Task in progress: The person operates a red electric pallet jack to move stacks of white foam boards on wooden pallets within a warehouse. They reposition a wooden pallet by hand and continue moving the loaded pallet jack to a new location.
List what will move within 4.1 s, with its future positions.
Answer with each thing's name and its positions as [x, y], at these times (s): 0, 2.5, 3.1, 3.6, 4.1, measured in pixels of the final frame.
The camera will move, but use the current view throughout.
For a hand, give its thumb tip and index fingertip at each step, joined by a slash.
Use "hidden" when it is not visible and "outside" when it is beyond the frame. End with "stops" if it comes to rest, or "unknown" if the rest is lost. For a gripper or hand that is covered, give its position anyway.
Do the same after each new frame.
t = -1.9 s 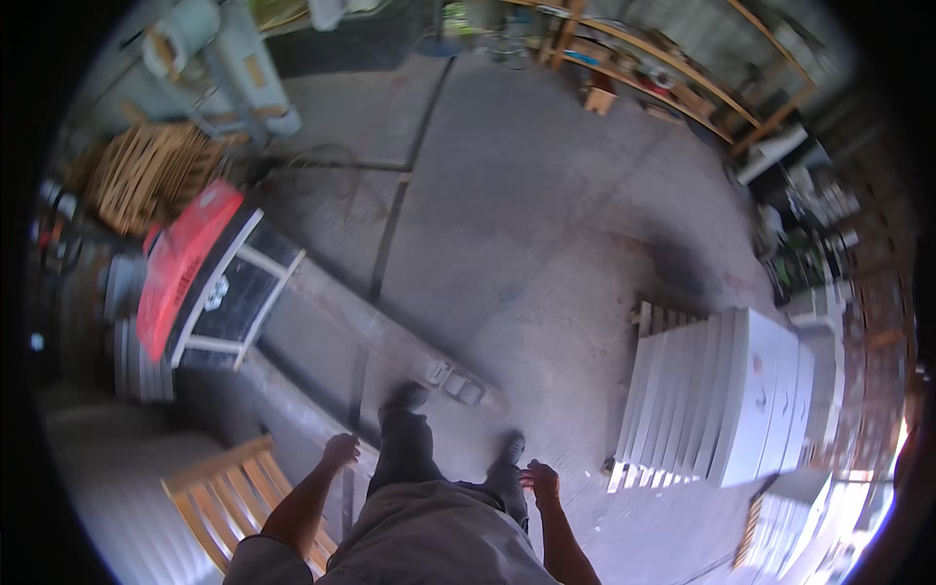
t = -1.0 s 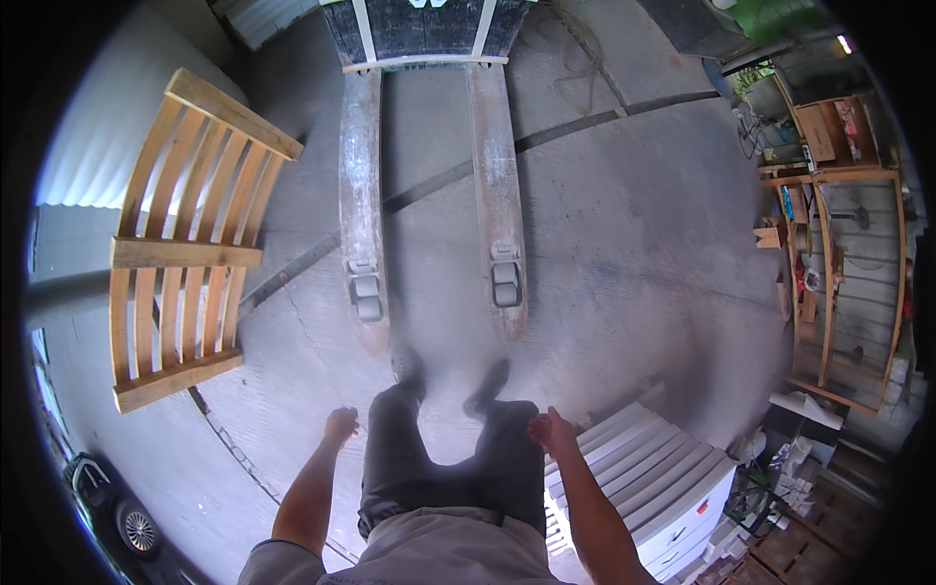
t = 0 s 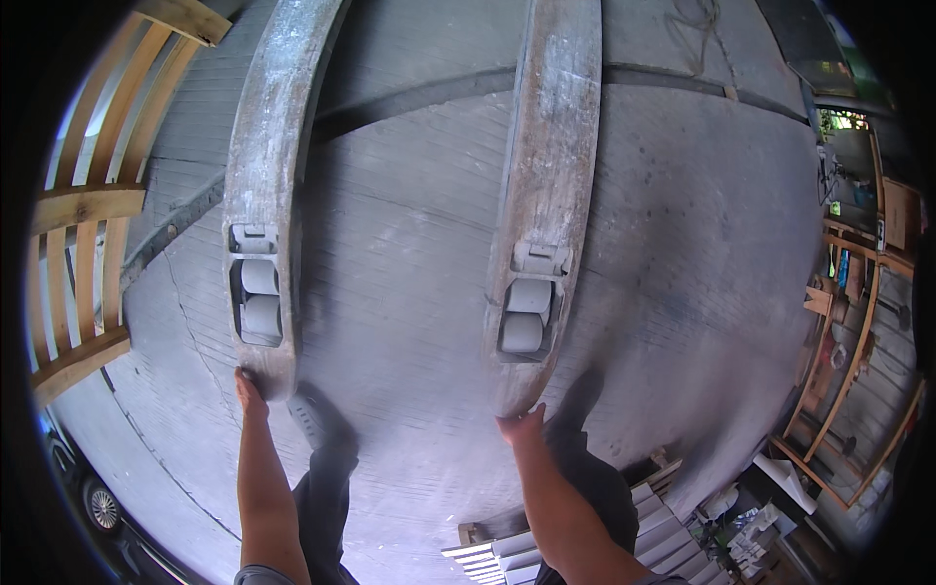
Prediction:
red electric pallet jack: [424, 146] [504, 152] hidden hidden hidden
left hand: [234, 365]/[248, 366] [387, 388]/[396, 388] [379, 505]/[381, 512] [682, 546]/[682, 497] unknown
right hand: [542, 403]/[516, 396] [663, 328]/[658, 330] [549, 491]/[541, 497] [624, 440]/[578, 446] [707, 308]/[691, 344]

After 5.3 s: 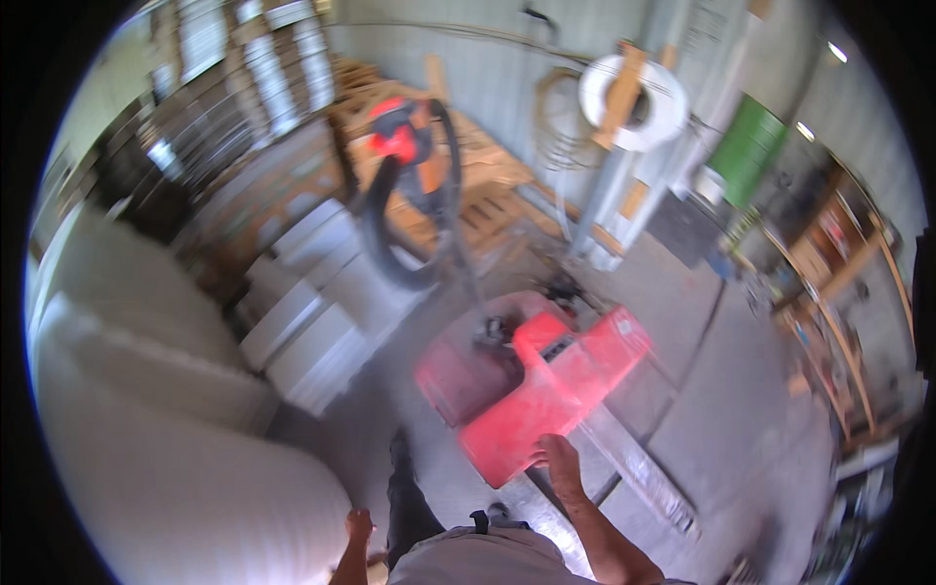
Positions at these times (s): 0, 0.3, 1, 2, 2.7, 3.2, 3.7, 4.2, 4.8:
red electric pallet jack: [541, 388] [541, 388] [550, 381] [551, 386] [548, 389] [556, 393] [578, 391] [609, 411] [626, 421]
left hand: [375, 515]/[369, 517] [329, 447]/[331, 449] [358, 216]/[365, 217] [430, 89]/[442, 108] [427, 103]/[437, 109] [452, 110]/[457, 116] [477, 109]/[477, 121] [539, 130]/[544, 141] [609, 138]/[615, 148]
right hand: [547, 441]/[538, 439] [464, 382]/[466, 376] [400, 273]/[438, 258] [386, 150]/[396, 181] [390, 156]/[375, 190] [416, 152]/[408, 182] [422, 144]/[416, 173] [471, 154]/[473, 182] [558, 149]/[540, 167]

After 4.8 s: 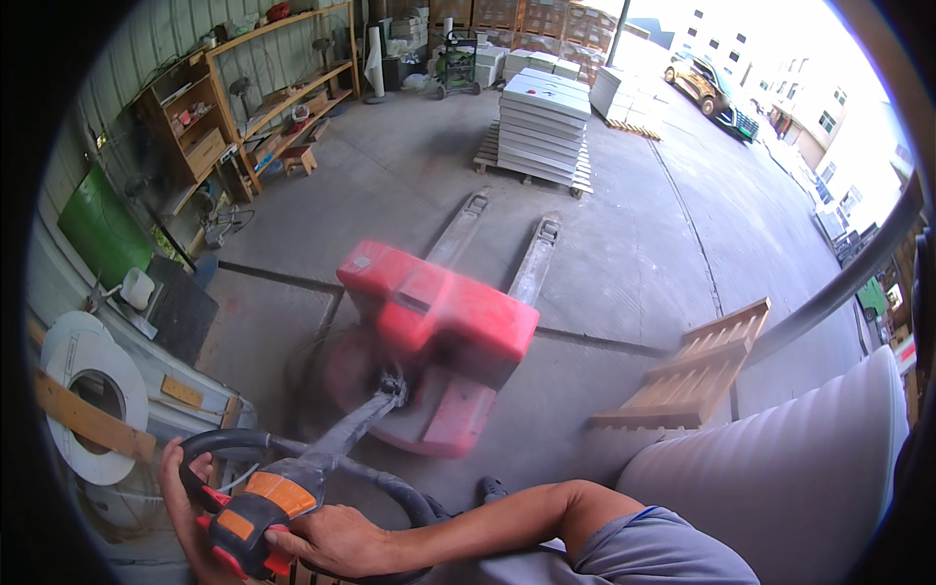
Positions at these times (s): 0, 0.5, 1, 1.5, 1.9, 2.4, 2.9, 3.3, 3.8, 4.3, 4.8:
red electric pallet jack: [427, 322] [411, 331] [421, 335] [405, 348] [396, 360] [403, 361] [406, 361] [404, 363] [408, 365] [427, 356] [440, 348]
left hand: [172, 448]/[176, 436] [186, 410]/[190, 400] [213, 391]/[216, 382] [230, 388]/[235, 379] [249, 404]/[252, 392] [266, 392]/[269, 381] [278, 387]/[281, 377] [272, 384]/[277, 374] [276, 360]/[281, 352] [290, 331]/[295, 323] [323, 322]/[328, 315]
right hand: [272, 536]/[298, 547] [264, 524]/[302, 515] [282, 474]/[298, 481] [316, 482]/[339, 449] [331, 490]/[360, 454] [331, 488]/[363, 446] [343, 470]/[369, 442] [342, 457]/[362, 444] [335, 438]/[356, 434] [326, 409]/[338, 409] [350, 400]/[367, 397]

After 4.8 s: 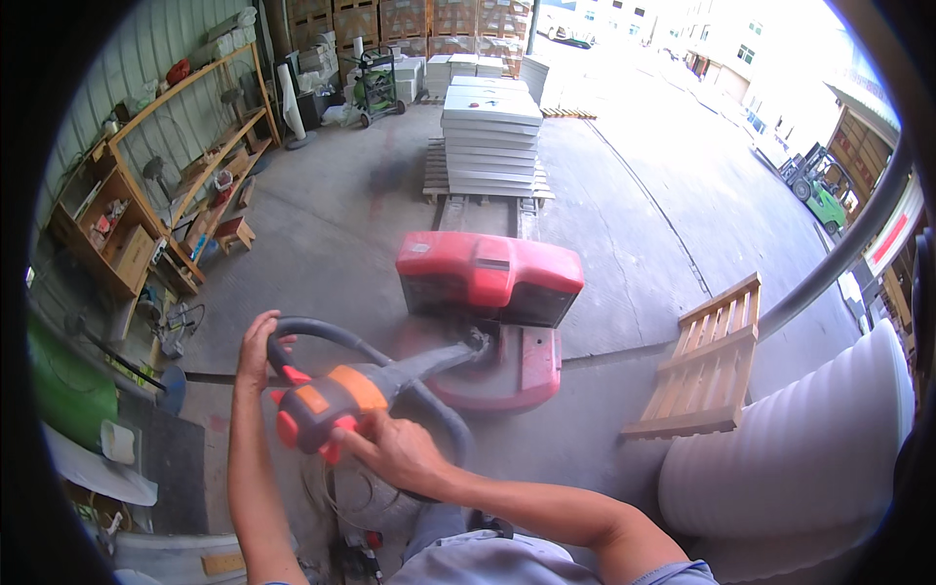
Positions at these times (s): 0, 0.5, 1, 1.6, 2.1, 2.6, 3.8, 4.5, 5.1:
red electric pallet jack: [487, 295] [486, 304] [503, 295] [509, 287] [500, 290] [498, 288] [576, 254] [602, 242] [619, 224]
left hand: [271, 320]/[279, 312] [361, 315]/[369, 323] [368, 292]/[374, 302] [356, 299]/[361, 310] [373, 292]/[379, 303] [398, 286]/[404, 293] [475, 302]/[456, 313] [519, 326]/[513, 343] [555, 294]/[546, 313]
right hand: [339, 433]/[374, 431] [476, 409]/[495, 419] [468, 378]/[482, 395] [457, 367]/[453, 401] [472, 361]/[471, 389] [496, 354]/[498, 369] [556, 340]/[557, 357] [612, 341]/[616, 355] [634, 297]/[636, 310]

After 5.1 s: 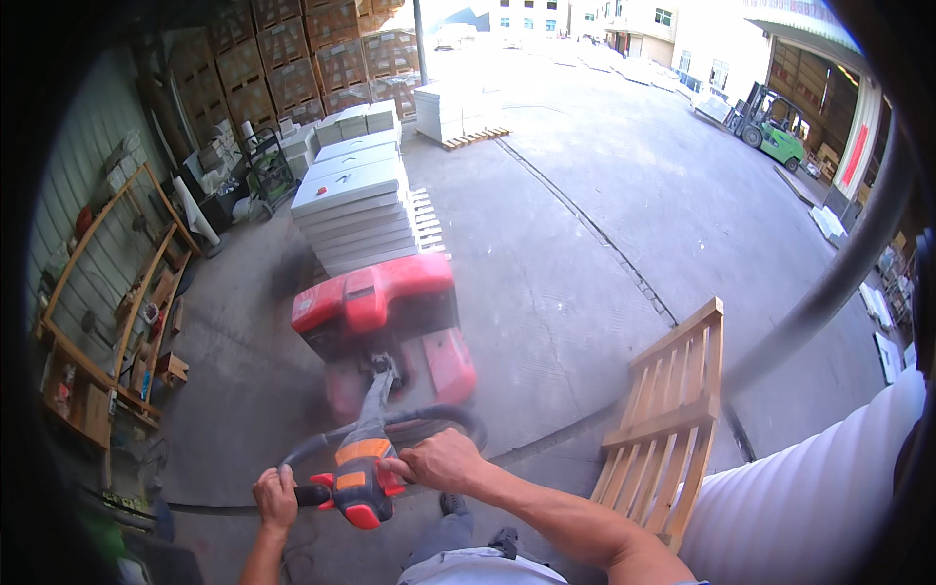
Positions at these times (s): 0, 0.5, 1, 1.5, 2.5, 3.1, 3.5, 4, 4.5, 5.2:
red electric pallet jack: [374, 322] [369, 294] [369, 263] stops
left hand: [283, 466]/[290, 487] [290, 418]/[294, 437] [272, 373]/[277, 395] [269, 369]/[275, 392] [268, 358]/[274, 382] [271, 357]/[277, 380] [271, 357]/[278, 380] [269, 360]/[274, 383] [270, 359]/[275, 383] [278, 356]/[284, 378]
right hand: [386, 464]/[422, 469] [380, 414]/[415, 414] [356, 355]/[388, 362] [358, 351]/[380, 352] [359, 350]/[354, 330] [362, 350]/[357, 331] [365, 350]/[360, 332] [364, 349]/[357, 330] [367, 351]/[358, 330] [372, 353]/[366, 334]

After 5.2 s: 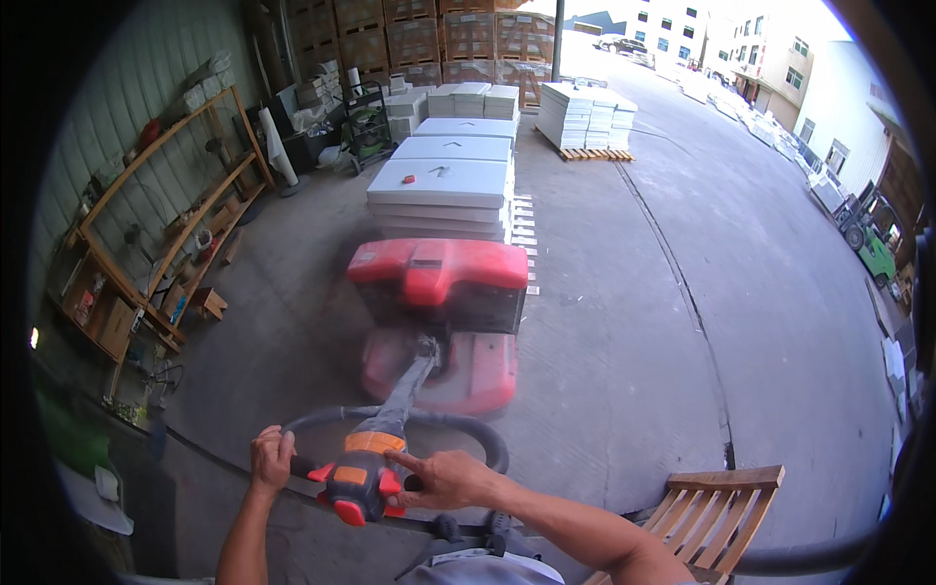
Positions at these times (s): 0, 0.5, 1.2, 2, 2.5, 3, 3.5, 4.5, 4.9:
left hand: [286, 432]/[291, 453] [284, 428]/[288, 451] [289, 426]/[291, 447] [269, 414]/[277, 434] [233, 376]/[231, 366] [459, 500]/[455, 503] [521, 356]/[518, 365] [495, 307]/[494, 313] [456, 317]/[453, 323]
right hand: [394, 504]/[397, 451] [392, 496]/[390, 449] [395, 494]/[393, 446] [395, 483]/[402, 438] [511, 449]/[511, 421] [603, 432]/[599, 438] [653, 400]/[652, 408] [588, 291]/[590, 299] [564, 314]/[564, 312]

